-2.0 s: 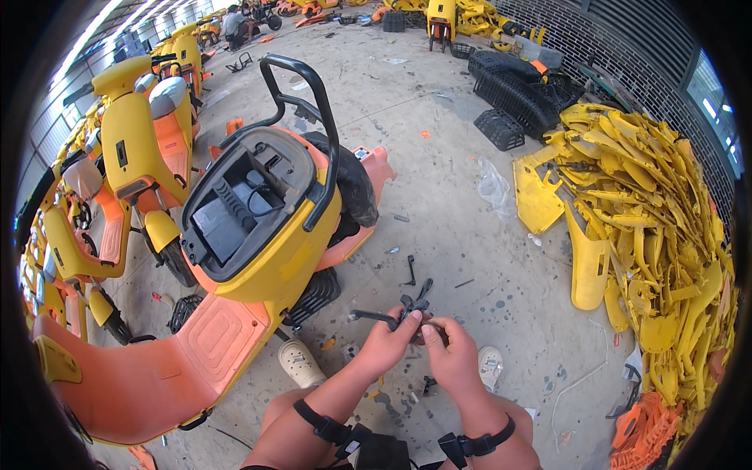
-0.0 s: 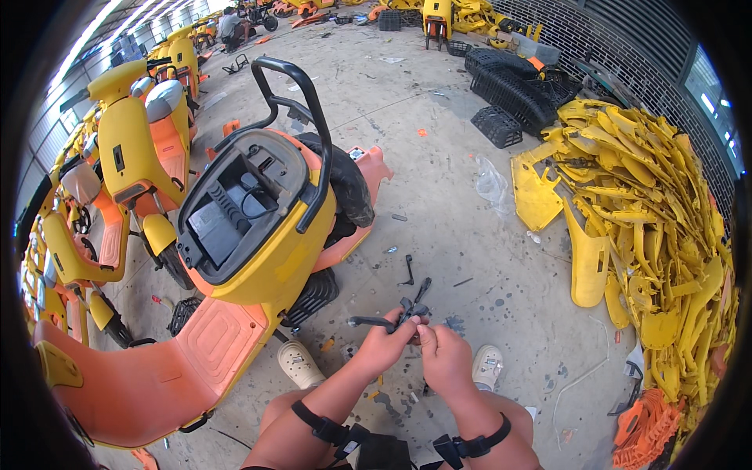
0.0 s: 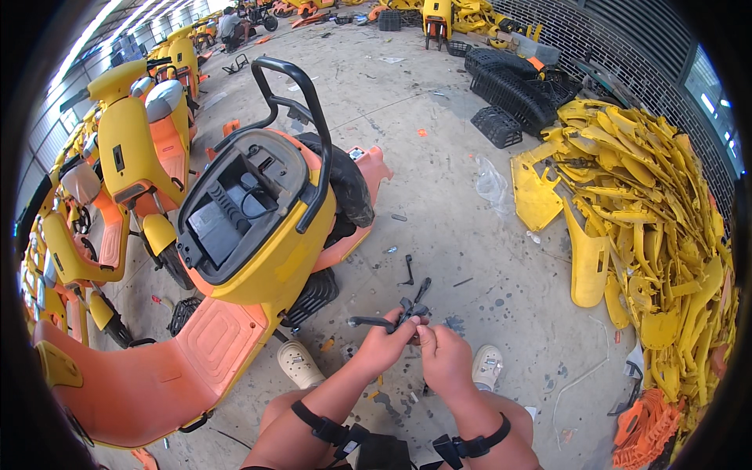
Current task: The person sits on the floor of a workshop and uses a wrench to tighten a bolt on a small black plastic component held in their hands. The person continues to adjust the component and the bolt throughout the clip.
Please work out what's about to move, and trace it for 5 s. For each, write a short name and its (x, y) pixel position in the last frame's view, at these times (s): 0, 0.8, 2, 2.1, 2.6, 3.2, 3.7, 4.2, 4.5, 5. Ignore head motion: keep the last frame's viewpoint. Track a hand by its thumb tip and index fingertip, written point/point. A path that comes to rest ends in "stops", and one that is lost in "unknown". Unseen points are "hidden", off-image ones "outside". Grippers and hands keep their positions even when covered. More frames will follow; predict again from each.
right hand: (421, 329)/(425, 341) (423, 332)/(428, 331) (423, 328)/(423, 334) (424, 329)/(427, 330) (435, 321)/(422, 337) (431, 324)/(423, 334) (429, 326)/(429, 323) (429, 326)/(423, 337) (429, 322)/(420, 337) (427, 331)/(428, 330)

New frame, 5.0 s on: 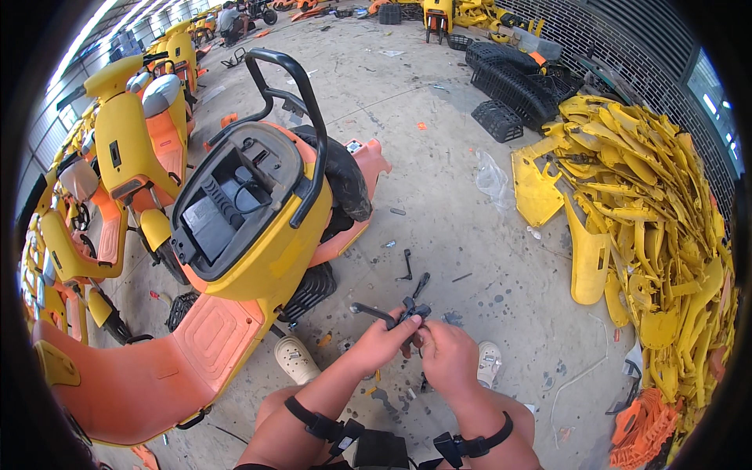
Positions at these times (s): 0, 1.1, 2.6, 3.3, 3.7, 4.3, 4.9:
left hand: (417, 317)/(419, 324) (414, 316)/(419, 322) (414, 318)/(414, 319) (414, 317)/(417, 324) (410, 312)/(409, 315) (412, 303)/(404, 301) (415, 300)/(410, 295)
right hand: (424, 329)/(425, 328) (420, 330)/(421, 335) (421, 329)/(421, 331) (422, 333)/(426, 331) (416, 324)/(415, 330) (425, 303)/(413, 328) (421, 310)/(421, 311)

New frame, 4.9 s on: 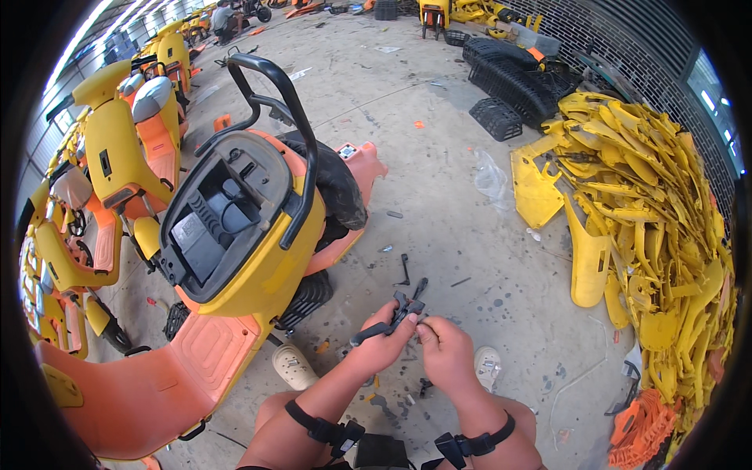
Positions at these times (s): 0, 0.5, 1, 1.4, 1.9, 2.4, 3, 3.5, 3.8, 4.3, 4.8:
black brake lever assembly: (396, 320) (392, 329) (387, 337) (390, 337) (399, 333) (397, 332) (399, 334) (395, 331) (392, 331) (391, 332) (396, 337)
left hand: (414, 317)/(409, 310) (411, 322)/(415, 323) (403, 331)/(402, 329) (407, 335)/(404, 330) (417, 331)/(414, 334) (413, 328)/(405, 326) (419, 330)/(413, 328) (414, 325)/(419, 331) (412, 325)/(416, 325) (412, 325)/(416, 324) (417, 333)/(407, 323)
right hand: (420, 328)/(420, 328) (417, 342)/(418, 337) (419, 338)/(406, 358) (417, 339)/(410, 354) (425, 347)/(425, 343) (420, 346)/(419, 341) (427, 340)/(428, 350) (421, 345)/(427, 346) (423, 337)/(420, 343) (428, 329)/(408, 342) (429, 331)/(419, 361)

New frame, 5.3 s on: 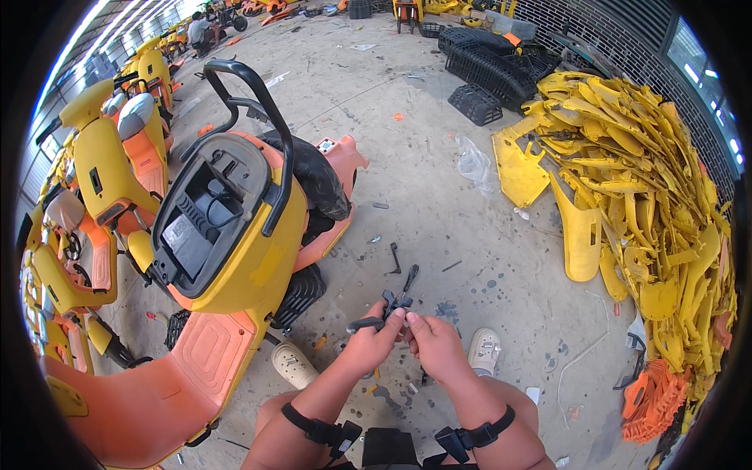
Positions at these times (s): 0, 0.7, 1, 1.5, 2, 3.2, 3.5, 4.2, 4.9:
black brake lever assembly: (385, 315) (380, 312) (379, 313) (376, 314) (375, 307) (362, 318) (359, 317) (344, 299) (368, 299)
left hand: (400, 310)/(400, 314) (396, 307)/(402, 317) (394, 308)/(399, 313) (391, 309)/(396, 313) (390, 301)/(397, 307) (376, 313)/(382, 317) (375, 312)/(380, 317) (359, 294)/(369, 294) (385, 295)/(376, 292)
right hand: (410, 314)/(405, 335) (403, 325)/(410, 329) (406, 316)/(402, 332) (399, 325)/(401, 328) (399, 319)/(404, 316) (385, 322)/(383, 328) (383, 325)/(386, 325) (370, 300)/(366, 312) (393, 297)/(393, 316)

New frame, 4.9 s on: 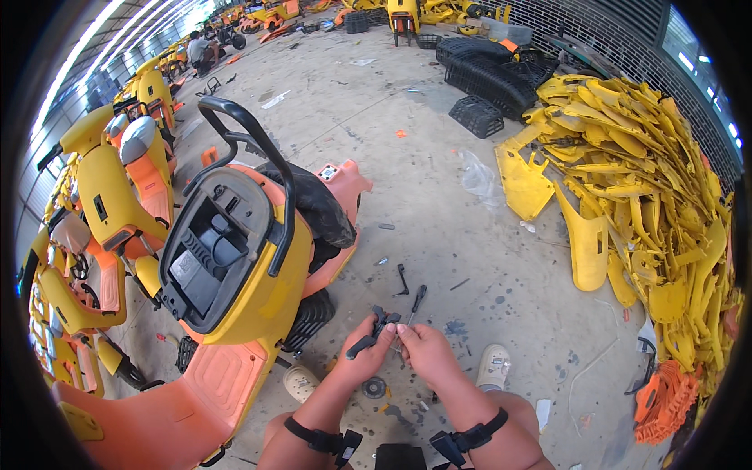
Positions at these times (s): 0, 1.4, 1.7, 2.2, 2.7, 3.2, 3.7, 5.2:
black brake lever assembly: (376, 329) (383, 336) (382, 338) (383, 342) (382, 341) (384, 339) (386, 342) (385, 346)
left hand: (392, 325)/(383, 321) (400, 331)/(402, 334) (397, 334)/(400, 333) (400, 338)/(406, 341) (399, 336)/(404, 337) (400, 335)/(404, 334) (402, 336)/(408, 339) (400, 340)/(401, 338)
right hand: (400, 327)/(400, 344) (417, 332)/(407, 364) (415, 337)/(405, 367) (407, 352)/(410, 357) (404, 355)/(410, 356) (413, 340)/(404, 363) (410, 352)/(414, 350) (410, 352)/(416, 350)

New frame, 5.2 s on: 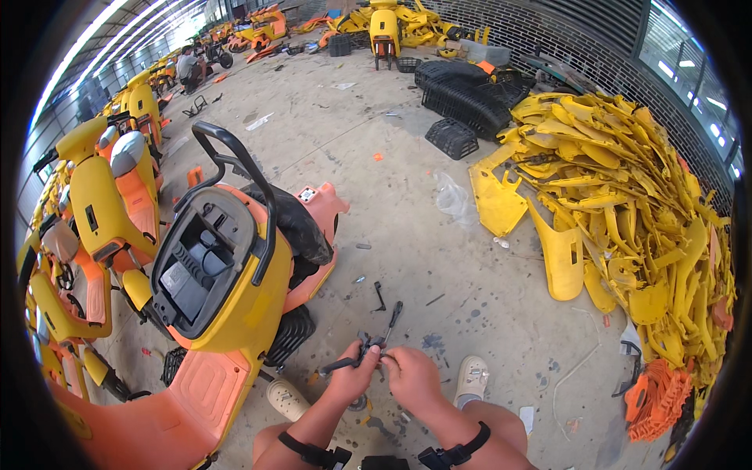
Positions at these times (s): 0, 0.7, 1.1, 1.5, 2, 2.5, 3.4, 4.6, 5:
black brake lever assembly: (361, 354) (359, 350) (359, 351) (354, 352) (354, 359) (353, 358) (354, 346) (390, 331) (396, 337)
small metal wrench: (390, 357) (389, 357) (389, 357) (388, 362) (384, 364) (381, 364) hidden (414, 344) (412, 345)
left hand: (374, 347)/(376, 347) (371, 344)/(376, 343) (372, 345)/(378, 346) (367, 348)/(376, 349) (368, 356)/(369, 353) (365, 354)/(369, 355) (368, 344)/(365, 343) (400, 334)/(401, 348) (397, 343)/(396, 354)
right hand: (384, 358)/(389, 356) (386, 350)/(380, 366) (383, 360)/(387, 362) (379, 360)/(382, 369) (379, 356)/(374, 378) (374, 367)/(377, 367) (378, 348)/(371, 366) (402, 341)/(408, 341) (401, 346)/(405, 350)

